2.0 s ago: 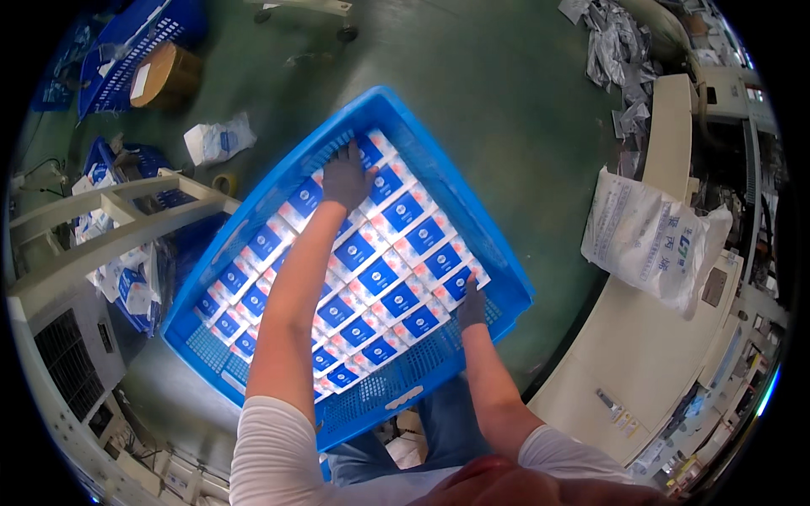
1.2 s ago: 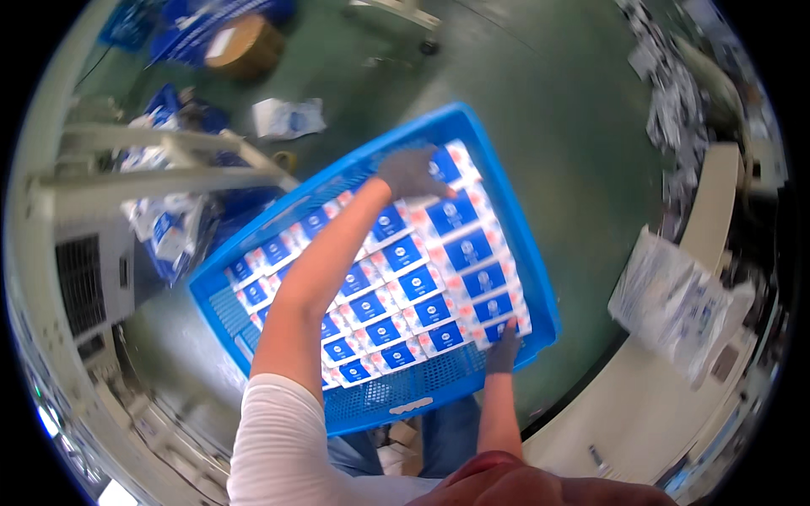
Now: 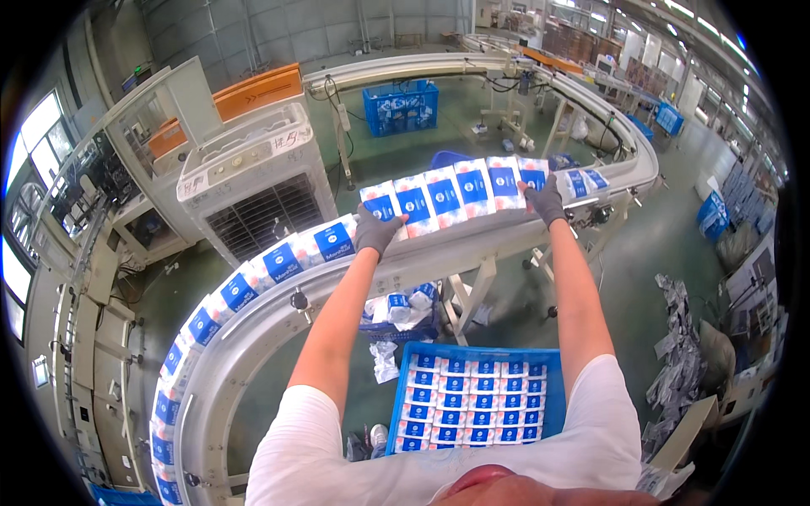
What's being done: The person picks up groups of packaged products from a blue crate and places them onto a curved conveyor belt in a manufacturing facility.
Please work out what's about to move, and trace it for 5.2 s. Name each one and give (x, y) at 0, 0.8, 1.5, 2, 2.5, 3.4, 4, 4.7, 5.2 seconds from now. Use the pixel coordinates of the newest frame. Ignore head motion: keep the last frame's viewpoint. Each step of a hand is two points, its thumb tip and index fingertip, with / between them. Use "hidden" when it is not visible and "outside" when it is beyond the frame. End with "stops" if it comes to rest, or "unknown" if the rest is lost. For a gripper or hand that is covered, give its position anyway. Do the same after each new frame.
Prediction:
row of six blue-and-white tissue packs: (457, 192) (464, 195) (484, 193) (490, 189) (506, 190) (522, 184) hidden hidden hidden
left hand: (406, 219)/(361, 202) (391, 225)/(365, 186) (415, 218)/(404, 192) (447, 211)/(428, 185) (478, 198)/(447, 174) (508, 212)/(504, 185) (497, 211)/(485, 176) (454, 191)/(454, 184) (417, 416)/(410, 409)
right hand: (520, 186)/(551, 174) (513, 211)/(534, 182) (530, 234)/(548, 203) (549, 346)/(562, 330) (528, 355)/(540, 337) (547, 460)/(556, 457) (534, 484)/(537, 485) outside (510, 452)/(515, 447)

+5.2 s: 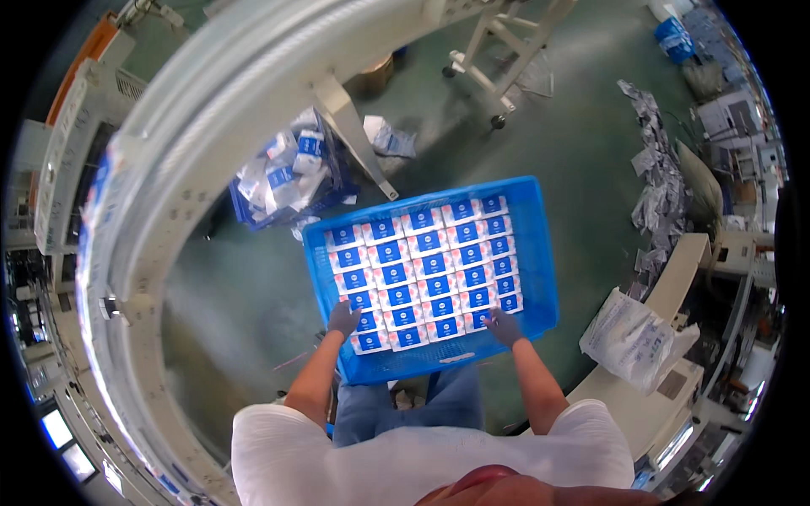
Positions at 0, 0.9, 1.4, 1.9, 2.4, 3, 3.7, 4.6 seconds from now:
row of four blue-and-white tissue packs: (415, 269) (416, 269) (423, 293) (171, 88) (182, 68) hidden hidden hidden
row of four blue-and-white tissue packs: (409, 247) (409, 247) (409, 247) (409, 247) (409, 247) (413, 245) (393, 259) (263, 7)
left hand: (357, 308)/(348, 301) (354, 277)/(342, 274) (346, 309)/(328, 302) (63, 228)/(74, 223) (127, 184)/(110, 186) (362, 273)/(349, 249) (323, 299)/(315, 281) (193, 85)/(177, 53)
right hand: (485, 321)/(490, 311) (478, 255)/(483, 249) (511, 261)/(515, 254) outside outside (479, 252)/(481, 225) (500, 245)/(505, 223) (390, 6)/outside

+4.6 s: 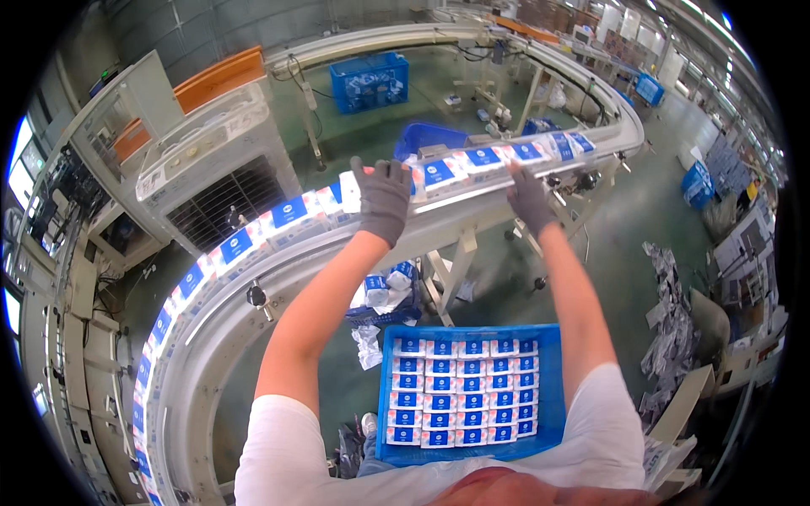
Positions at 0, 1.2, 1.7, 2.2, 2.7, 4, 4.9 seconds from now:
row of four blue-and-white tissue packs: (457, 401) (457, 401) (456, 403) (456, 399) (475, 329) (451, 166) (476, 162)
left hand: (399, 194)/(398, 167) (413, 454)/(407, 446) (406, 420)/(407, 399) (415, 413)/(411, 396) (388, 357)/(383, 334) (387, 212)/(371, 173) (353, 271)/(340, 243)
right hand: (511, 194)/(510, 169) (506, 436)/(511, 426) (503, 416)/(501, 392) (494, 412)/(498, 393) (559, 336)/(572, 311) (427, 198)/(424, 152) (421, 200)/(413, 176)

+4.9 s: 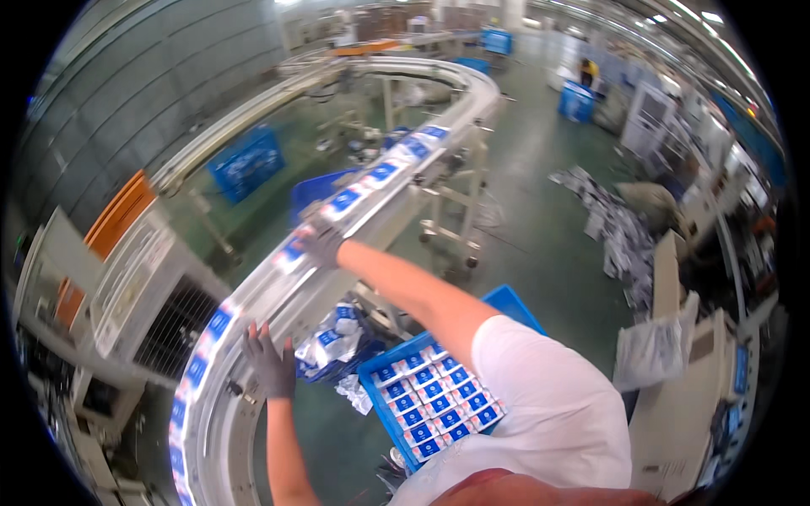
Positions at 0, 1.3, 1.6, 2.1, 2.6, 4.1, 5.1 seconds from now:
row of four blue-and-white tissue packs: (456, 415) (460, 416) (455, 388) (298, 226) (321, 211) hidden hidden
blue crate of jumbled tissue packs: (576, 102) (576, 102) (576, 102) (576, 102) (576, 102) (571, 320) (581, 311)
left hand: (290, 340)/(269, 324) (431, 445)/(417, 432) (419, 426)/(407, 409) (243, 304)/(218, 285) (292, 253)/(271, 231) (443, 486)/(432, 481) (436, 499)/(427, 500)
right hand: (315, 258)/(299, 243) (500, 404)/(492, 386) (509, 372)/(499, 353) (384, 184)/(370, 156) (379, 210)/(356, 191) (617, 376)/(619, 381) (634, 366)/(629, 369)

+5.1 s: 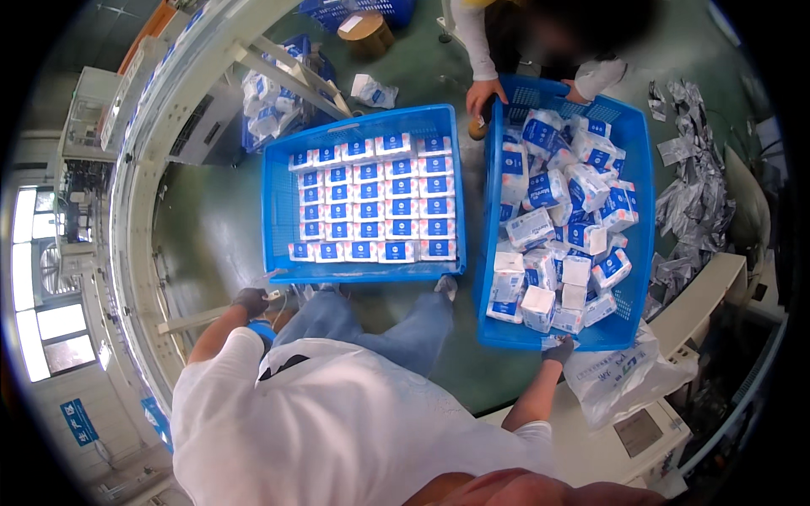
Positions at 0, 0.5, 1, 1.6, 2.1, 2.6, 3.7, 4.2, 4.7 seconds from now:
blue crate of jumbled tissue packs: (564, 218) (576, 224) (556, 238) (482, 209) (346, 193) (301, 182) (321, 174) stops
blue-and-white tissue pack: hidden hidden hidden hidden hidden (312, 232) (222, 169) (144, 103) hidden
blue-and-white tissue pack: hidden hidden hidden hidden hidden hidden hidden (285, 188) (184, 51)
left hand: (268, 301)/(266, 297) (445, 302)/(447, 271) (457, 299)/(459, 254) (386, 294)/(390, 255) (253, 209)/(258, 179) (211, 181)/(223, 154) (195, 189)/(206, 126) (178, 107)/(170, 69) (184, 69)/(174, 41)
right hand: (569, 335)/(563, 332) (560, 362)/(557, 346) (549, 381)/(545, 372) (495, 360)/(493, 352) (324, 302)/(322, 301) (261, 280)/(259, 278) (199, 197)/(225, 156) (278, 209)/(293, 175) (225, 132)/(257, 82)

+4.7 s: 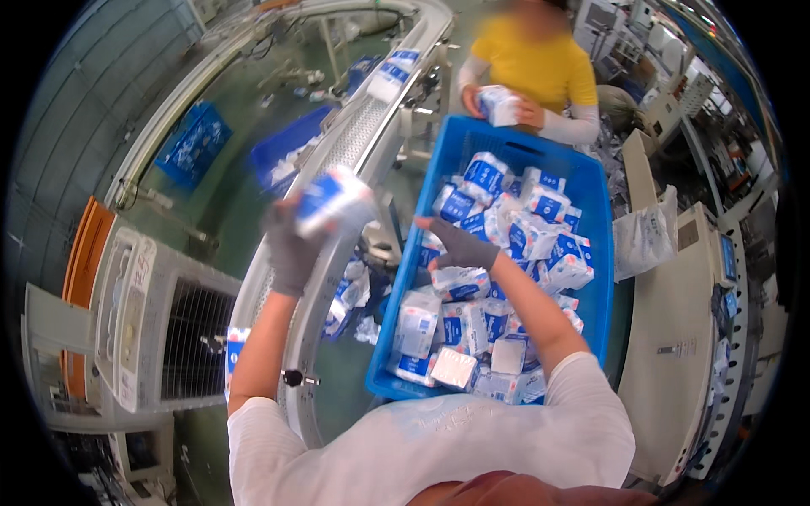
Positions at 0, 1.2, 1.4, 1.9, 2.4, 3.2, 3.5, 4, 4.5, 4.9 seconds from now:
blue-and-white tissue pack: (461, 282) (287, 239) (272, 259) hidden hidden hidden hidden hidden hidden hidden
blue-and-white tissue pack: hidden (426, 229) (363, 224) (282, 243) (266, 292) hidden hidden hidden hidden hidden
blue-and-white tissue pack: hidden hidden (476, 234) (476, 230) (328, 178) (259, 303) hidden hidden hidden hidden
blue-and-white tissue pack: hidden hidden hidden hidden (527, 228) (382, 185) (282, 242) hidden hidden hidden
blue-and-white tissue pack: hidden hidden hidden hidden hidden (566, 245) (559, 250) (374, 149) (346, 148) (320, 192)
blue-and-white tissue pack: hidden hidden hidden hidden hidden hidden hidden (503, 252) (511, 262) (474, 259)
left hand: (331, 229)/(305, 190) (302, 250)/(286, 220) (364, 254)/(376, 217) (300, 256)/(275, 226) (359, 205)/(308, 182) (409, 216)/(368, 187) (295, 253)/(267, 229) (387, 170)/(343, 152) (347, 166)/(330, 156) (468, 294)/(437, 234)
right hand: (438, 274)/(426, 221) (462, 221)/(437, 218) (402, 216)/(383, 212) (491, 258)/(481, 221) (508, 242)/(538, 219) (537, 247)/(563, 229) (555, 264)/(569, 254) (485, 267)/(503, 229) (511, 282)/(505, 241) (490, 247)/(485, 230)

